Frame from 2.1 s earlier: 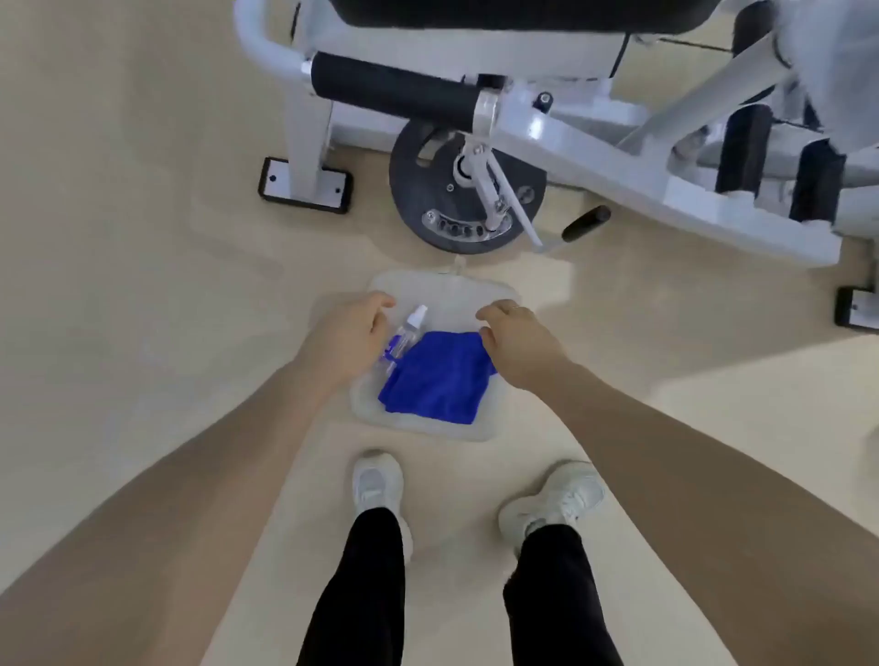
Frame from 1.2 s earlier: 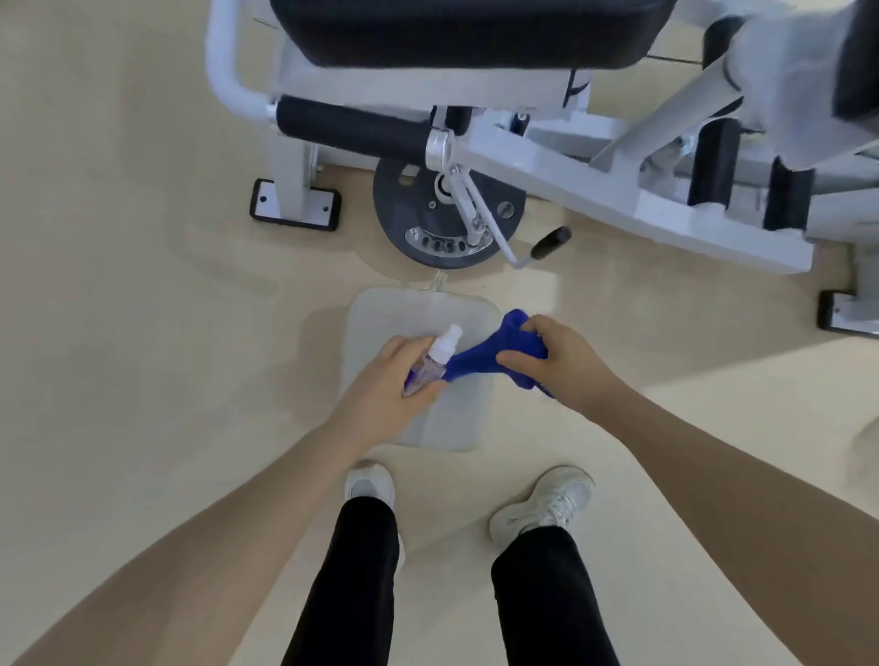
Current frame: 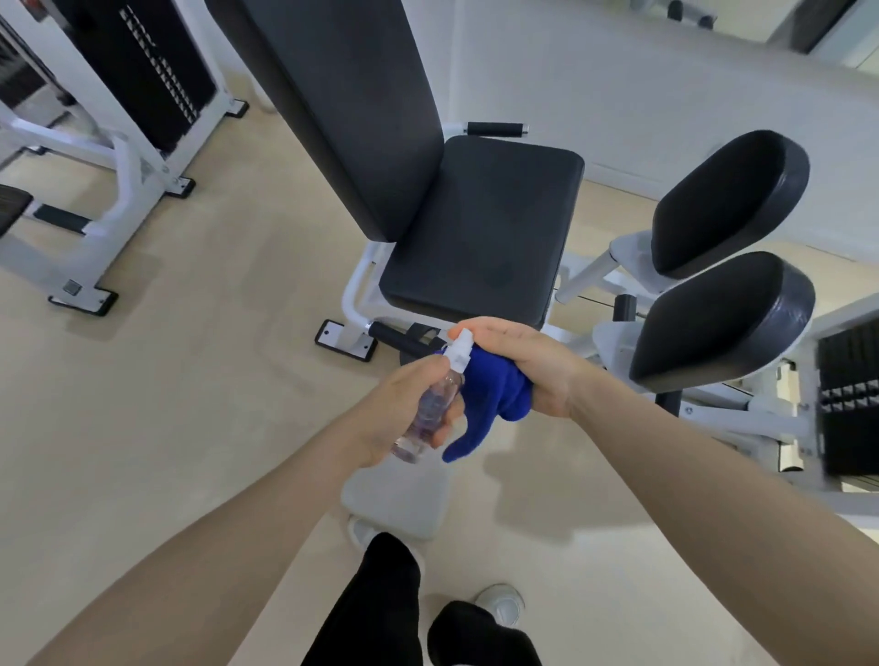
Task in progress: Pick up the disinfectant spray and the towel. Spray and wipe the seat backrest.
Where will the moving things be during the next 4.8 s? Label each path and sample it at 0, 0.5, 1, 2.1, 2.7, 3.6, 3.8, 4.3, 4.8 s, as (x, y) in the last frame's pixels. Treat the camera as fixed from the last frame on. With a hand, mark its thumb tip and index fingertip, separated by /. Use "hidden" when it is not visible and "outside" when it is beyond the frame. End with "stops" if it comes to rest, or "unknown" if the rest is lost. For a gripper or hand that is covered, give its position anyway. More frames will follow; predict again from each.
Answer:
small clear spray bottle with white nozzle: (434, 398) (376, 262) (416, 156) outside outside outside (238, 7) (233, 3) (218, 25)
blue towel: (490, 391) (401, 281) (441, 170) (447, 90) (452, 87) outside outside outside outside
left hand: (453, 359)/(461, 396) (397, 258)/(387, 236) (413, 149)/(413, 121) (321, 11)/outside (345, 29)/outside outside (251, 6)/outside (252, 7)/outside (242, 16)/outside
right hand: (465, 331)/(448, 336) (390, 230)/(385, 235) (421, 132)/(408, 138) (443, 60)/(440, 44) (457, 62)/(455, 65) outside outside outside outside

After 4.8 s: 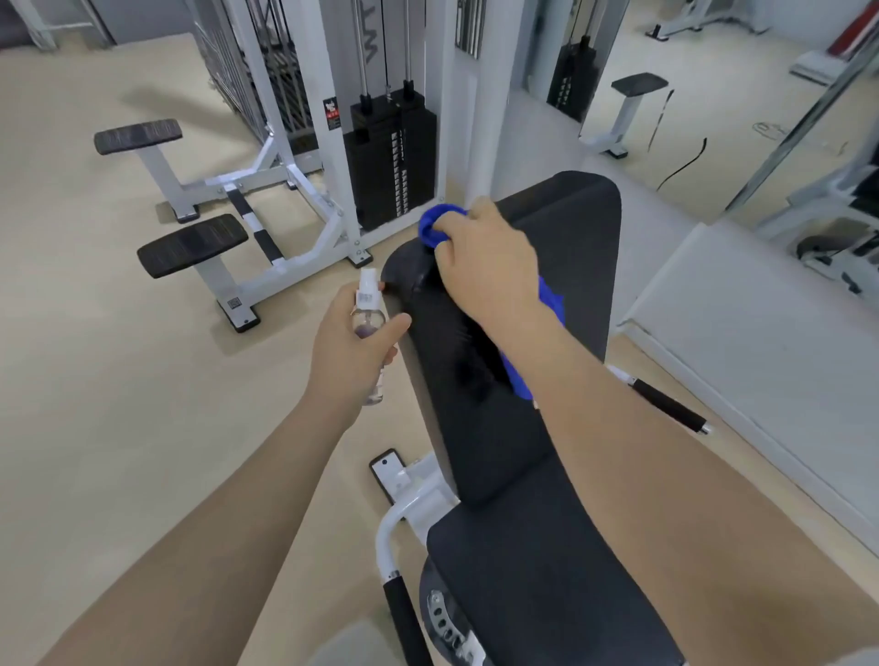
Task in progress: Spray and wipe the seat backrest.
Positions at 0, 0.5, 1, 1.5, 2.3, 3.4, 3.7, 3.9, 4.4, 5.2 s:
small clear spray bottle with white nozzle: (368, 324) (417, 290) (441, 288) (423, 287) (369, 343) (419, 337) (421, 335) (473, 328) (435, 338) (399, 357)
blue towel: (529, 295) (512, 331) (573, 307) (575, 278) (459, 364) (559, 339) (564, 301) (589, 334) (582, 327) (499, 375)
left hand: (404, 312)/(391, 290) (438, 291)/(431, 256) (430, 285)/(436, 255) (426, 281)/(425, 258) (379, 282)/(386, 288) (430, 327)/(408, 262) (429, 323)/(410, 254) (473, 321)/(483, 255) (444, 326)/(435, 254) (423, 352)/(401, 282)
right hand: (455, 230)/(449, 222) (530, 243)/(516, 199) (569, 222)/(545, 185) (545, 278)/(543, 228) (469, 313)/(449, 261) (595, 280)/(582, 235) (574, 315)/(559, 274) (619, 291)/(606, 249) (609, 287)/(596, 250) (456, 384)/(430, 336)

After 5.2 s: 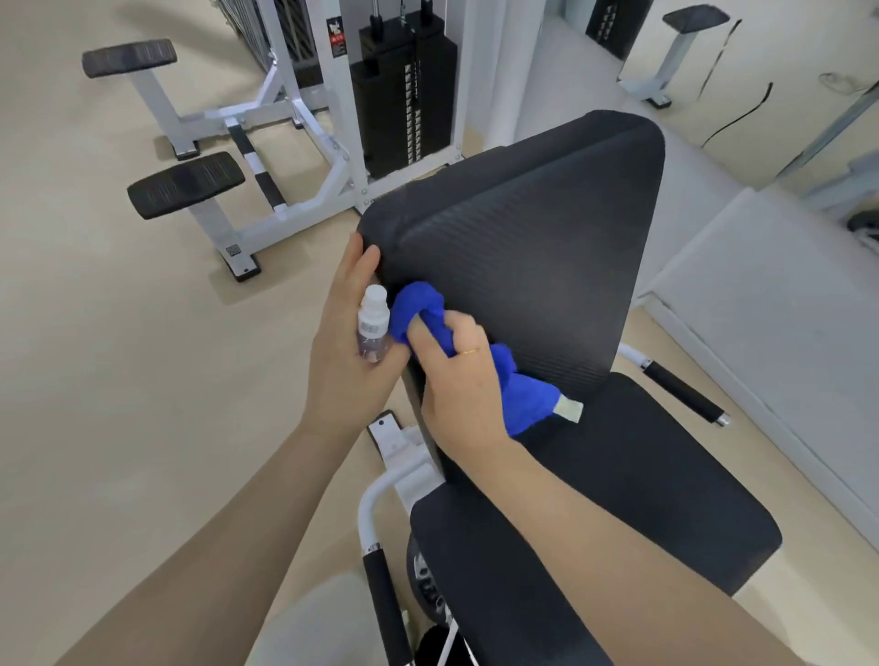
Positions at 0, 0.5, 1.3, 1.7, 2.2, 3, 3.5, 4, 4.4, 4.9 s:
small clear spray bottle with white nozzle: (372, 336) (388, 378) (398, 404) (497, 408) (536, 420) (515, 445) (437, 455) (402, 433) (405, 427) (382, 453)
blue towel: (492, 363) (456, 353) (515, 370) (534, 350) (624, 424) (628, 445) (549, 412) (518, 415) (501, 420) (485, 421)
left hand: (403, 331)/(375, 246) (407, 371)/(375, 291) (413, 392)/(396, 338) (525, 406)/(509, 347) (506, 440)/(555, 400) (488, 466)/(527, 424) (440, 459)/(427, 430) (424, 424)/(414, 428) (428, 420)/(416, 421) (397, 447)/(396, 440)
right hand: (442, 368)/(413, 311) (449, 378)/(424, 333) (550, 327)/(520, 278) (550, 377)/(520, 332) (643, 411)/(617, 365) (650, 429)/(642, 387) (553, 401)/(578, 361) (538, 379)/(541, 328) (520, 405)/(500, 352) (513, 394)/(485, 342)

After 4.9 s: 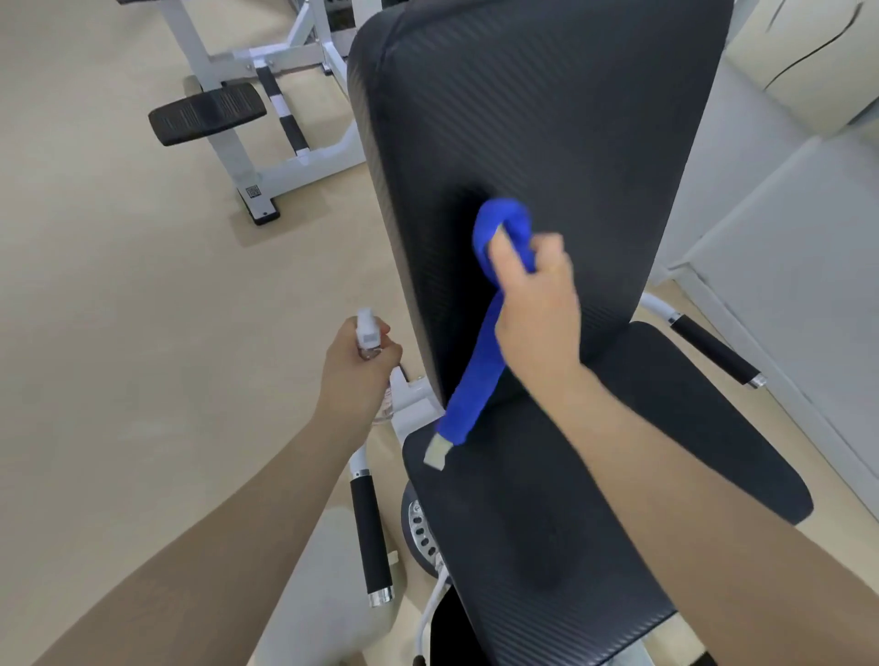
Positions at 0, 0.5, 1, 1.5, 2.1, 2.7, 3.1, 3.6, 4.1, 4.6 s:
small clear spray bottle with white nozzle: (372, 352) (448, 359) (524, 344) (522, 384) (425, 410) (382, 291) (374, 311) (392, 351) (405, 356) (419, 387)
blue towel: (489, 324) (519, 336) (601, 332) (595, 362) (575, 345) (544, 299) (465, 337) (473, 346) (472, 353) (481, 350)
left hand: (390, 350)/(388, 338) (463, 356)/(465, 359) (536, 339)/(547, 320) (536, 381)/(538, 383) (446, 404)/(432, 427) (409, 282)/(403, 265) (399, 285)/(405, 278) (415, 340)/(412, 286) (426, 347)/(405, 284) (437, 372)/(408, 313)
right hand: (522, 298)/(496, 231) (543, 312)/(529, 253) (629, 299)/(641, 247) (615, 345)/(625, 317) (563, 339)/(590, 306) (573, 227)/(569, 191) (447, 277)/(454, 269) (475, 361)/(465, 322) (493, 340)/(500, 290) (500, 352)/(504, 301)

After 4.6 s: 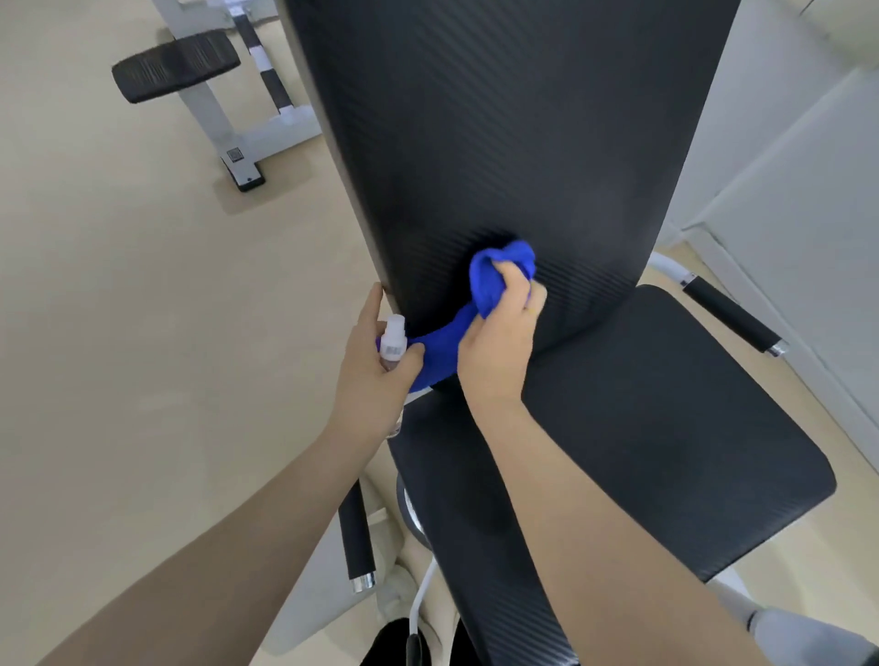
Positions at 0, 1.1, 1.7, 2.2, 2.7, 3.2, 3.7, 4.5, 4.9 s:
small clear spray bottle with white nozzle: (393, 361) (427, 364) (547, 313) (537, 309) (558, 297) (502, 354) (409, 376) (371, 281) (296, 159)
blue towel: (464, 319) (539, 252) (586, 284) (611, 236) (625, 246) (603, 294) (508, 371) (531, 260) (534, 113)
left hand: (414, 344)/(379, 277) (446, 354)/(409, 297) (507, 321)/(550, 247) (505, 308)/(531, 250) (519, 311)/(556, 247) (493, 361)/(500, 346) (412, 370)/(413, 368) (396, 266)/(382, 256) (323, 140)/(318, 154)
right hand: (486, 320)/(490, 261) (564, 229)/(593, 149) (599, 296)/(622, 224) (623, 243)/(658, 156) (648, 233)/(662, 176) (635, 254)/(652, 238) (542, 338)/(550, 319) (549, 197)/(531, 210) outside

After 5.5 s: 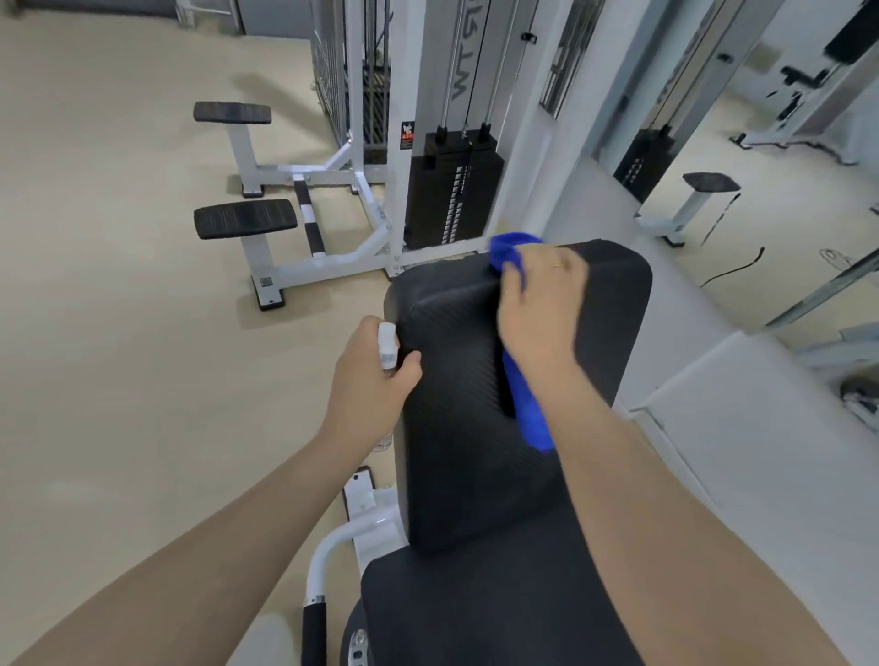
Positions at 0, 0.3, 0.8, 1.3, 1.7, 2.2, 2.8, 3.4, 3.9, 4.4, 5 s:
small clear spray bottle with white nozzle: (387, 358) (338, 381) (269, 474) (304, 533) (377, 529) (400, 452) (411, 436) (456, 440) (452, 446) (393, 505) (389, 539)
blue towel: (516, 350) (455, 377) (447, 476) (382, 527) (454, 537) (493, 391) (566, 373) (569, 388) (569, 403) (538, 437) (510, 465)
left hand: (411, 349)/(392, 355) (362, 373)/(368, 366) (280, 472)/(295, 460) (314, 529)/(328, 522) (391, 530)/(402, 521) (417, 442)/(395, 372) (424, 430)/(403, 354) (457, 439)/(466, 369) (451, 442)/(465, 376) (405, 474)/(395, 424) (399, 510)/(400, 440)
right hand: (515, 261)/(506, 269) (435, 283)/(423, 287) (419, 511)/(417, 496) (418, 547)/(416, 532) (502, 443)/(503, 433) (486, 378)/(507, 334) (596, 318)/(614, 270) (576, 362)/(594, 325) (575, 378)/(597, 349) (562, 419)/(579, 385) (524, 455)/(537, 419)

